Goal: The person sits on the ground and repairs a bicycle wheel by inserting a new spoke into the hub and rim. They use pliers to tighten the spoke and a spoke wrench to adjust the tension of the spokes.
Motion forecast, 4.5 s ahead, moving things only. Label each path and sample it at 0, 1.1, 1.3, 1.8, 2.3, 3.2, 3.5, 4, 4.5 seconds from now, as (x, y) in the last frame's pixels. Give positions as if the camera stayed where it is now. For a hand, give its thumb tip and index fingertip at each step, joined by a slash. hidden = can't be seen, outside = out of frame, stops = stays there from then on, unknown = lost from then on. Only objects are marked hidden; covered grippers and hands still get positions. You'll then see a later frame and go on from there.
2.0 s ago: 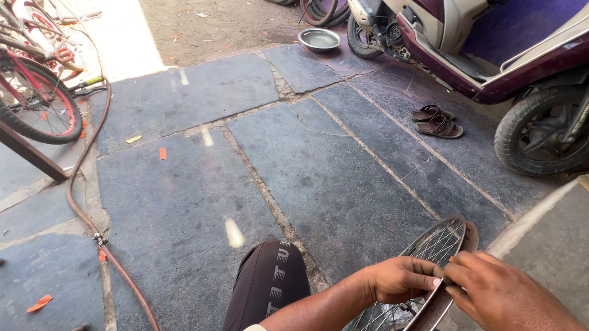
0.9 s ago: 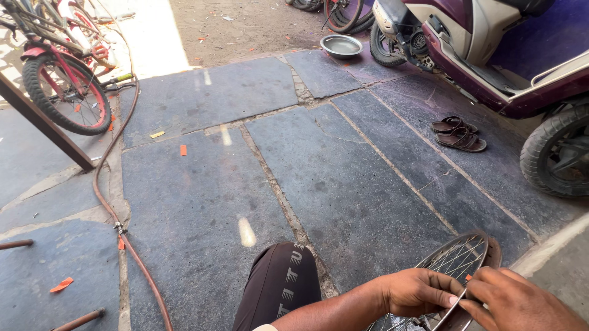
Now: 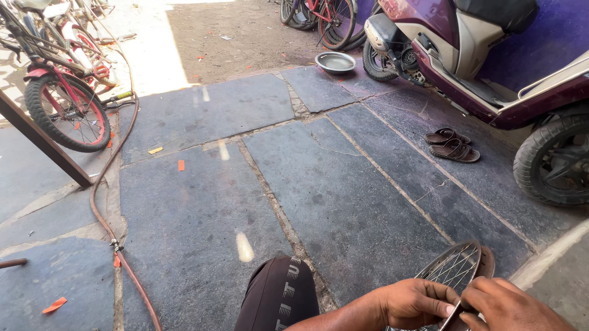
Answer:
spoked bicycle wheel with rusty rim: (446, 294) (440, 286) (446, 284) (440, 289) (439, 291) (433, 298) (429, 299) (429, 317) (439, 309)
left hand: (448, 306)/(452, 309) (446, 294)/(459, 296) (450, 295)/(458, 302) (450, 294)/(452, 291) (448, 293)/(463, 295) (449, 290)/(460, 295) (449, 290)/(461, 296) (451, 291)/(464, 288) (455, 286)/(466, 287)
right hand: (460, 318)/(465, 301) (456, 306)/(467, 300) (459, 305)/(473, 305) (454, 302)/(464, 295) (457, 300)/(470, 304) (461, 305)/(468, 300) (458, 301)/(462, 292) (465, 295)/(470, 282) (501, 291)/(490, 269)

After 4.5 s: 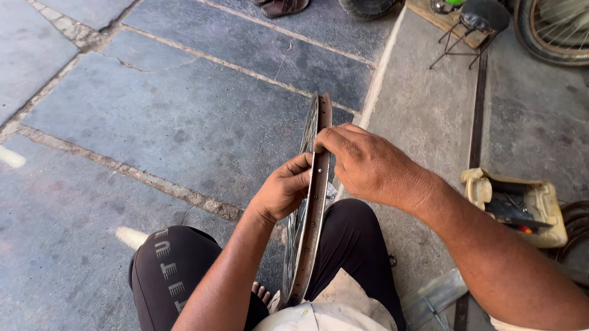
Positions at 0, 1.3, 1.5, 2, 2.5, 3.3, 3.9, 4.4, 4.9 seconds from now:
spoked bicycle wheel with rusty rim: (306, 202) (281, 204) (283, 199) (278, 158) (278, 168) (289, 179) (284, 192) (288, 190) (304, 188)
metal pliers: hidden hidden hidden hidden hidden (412, 285) (422, 233) (398, 159) (371, 128)
left hand: (314, 169)/(323, 163) (287, 164)/(292, 159) (279, 161)/(286, 152) (259, 147)/(259, 145) (241, 148)/(245, 143) (289, 145)/(289, 144) (300, 158)/(297, 148) (316, 184)/(310, 172) (318, 178)/(318, 163)

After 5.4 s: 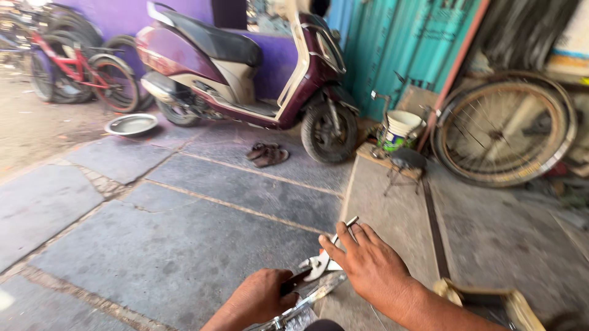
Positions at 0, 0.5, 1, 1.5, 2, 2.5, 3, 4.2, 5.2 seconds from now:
spoked bicycle wheel with rusty rim: (294, 308) (284, 308) (270, 307) (267, 308) (269, 309) (267, 307) (267, 306) (276, 305) (266, 313)
metal pliers: (327, 255) (309, 267) (294, 257) (285, 256) (286, 262) (289, 262) (293, 251) (283, 262) outside
left hand: (292, 298)/(288, 286) (302, 295)/(300, 284) (299, 286)/(295, 277) (299, 293)/(295, 280) (300, 295)/(292, 287) (302, 297)/(295, 290) (297, 294)/(292, 288) (308, 283)/(294, 274) (271, 284)/(274, 280)
right hand: (353, 261)/(326, 233) (342, 260)/(313, 238) (343, 260)/(305, 239) (329, 252)/(296, 238) (321, 243)/(312, 232) (319, 233)/(326, 230) (325, 230)/(327, 224) (340, 256)/(347, 249) outside

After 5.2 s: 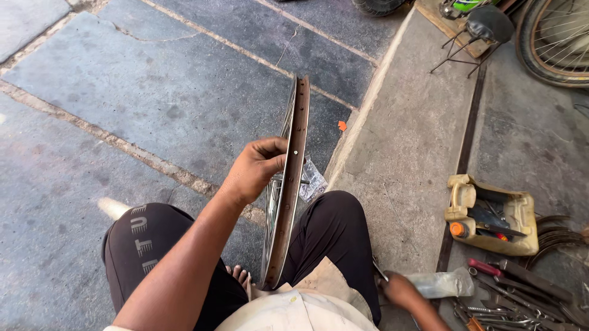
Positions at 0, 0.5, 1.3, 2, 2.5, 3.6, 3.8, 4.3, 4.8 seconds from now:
spoked bicycle wheel with rusty rim: (286, 184) (291, 180) (289, 165) (273, 189) (258, 175) (260, 176) (261, 178) (266, 189) (263, 188)
metal pliers: (380, 273) (378, 275) (387, 245) stops
round metal spoke wrench: hidden (377, 259) (378, 251) (336, 189) (262, 149) (245, 148) (246, 151) (257, 144) (252, 159)
left hand: (294, 156)/(297, 151) (295, 159)/(305, 154) (291, 169)/(279, 152) (267, 162)/(261, 134) (228, 136)/(234, 128) (231, 135)/(235, 126) (232, 139)/(234, 128) (238, 146)/(235, 134) (238, 144)/(238, 132)
right hand: (376, 276)/(378, 277) (377, 278)/(375, 270) (371, 264)/(368, 250) (332, 194)/(335, 189) (257, 162)/(262, 144) (250, 138)/(240, 141) (248, 156)/(246, 149) (240, 156)/(252, 147) (253, 164)/(255, 157)

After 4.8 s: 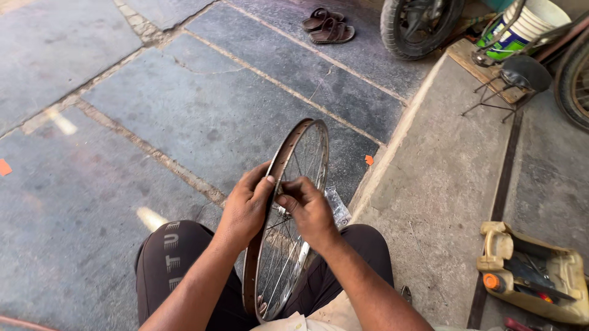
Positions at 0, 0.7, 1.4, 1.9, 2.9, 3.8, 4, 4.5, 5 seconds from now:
spoked bicycle wheel with rusty rim: (287, 221) (291, 219) (287, 229) (285, 224) (300, 195) (262, 205) stops
round metal spoke wrench: (280, 191) (292, 194) (298, 194) (292, 191) hidden hidden hidden hidden hidden
thin steel spoke: hidden hidden hidden hidden (416, 244) (342, 218) (340, 217) (339, 225) (295, 185)
left hand: (268, 178)/(270, 165) (281, 179)/(281, 165) (282, 183)/(279, 171) (282, 183)/(283, 179) (298, 181)/(290, 158) (321, 193)/(324, 187) (327, 199)/(328, 199) (332, 207)/(332, 212) (291, 176)/(293, 169)
right hand: (280, 197)/(283, 191) (289, 198)/(295, 190) (285, 202)/(284, 185) (294, 191)/(295, 185) (431, 268)/(432, 268) (368, 245)/(363, 241) (353, 234)/(345, 230) (349, 234)/(341, 235) (361, 245)/(355, 246)

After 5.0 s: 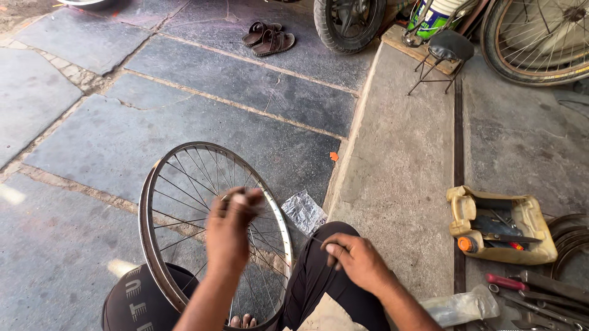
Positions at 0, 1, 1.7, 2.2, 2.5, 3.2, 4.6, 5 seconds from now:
spoked bicycle wheel with rusty rim: (216, 237) (216, 237) (216, 237) (216, 237) (216, 237) (216, 237) (274, 207) (276, 205)
thin steel spoke: (248, 204) (296, 234) (276, 225) (289, 234) (276, 223) (167, 207) (203, 182) (205, 214)
left hand: (240, 196)/(242, 189) (289, 223)/(292, 219) (289, 223)/(288, 224) (286, 222)/(289, 220) (286, 221)/(287, 223) (178, 209)/(172, 202) (214, 190)/(220, 191) (215, 208)/(217, 211)
right hand: (328, 246)/(323, 249) (318, 251)/(316, 256) (318, 254)/(318, 259) (318, 256)/(318, 260) (320, 254)/(320, 259) (388, 238)/(388, 237) (281, 191)/(285, 195) (284, 189)/(286, 195)

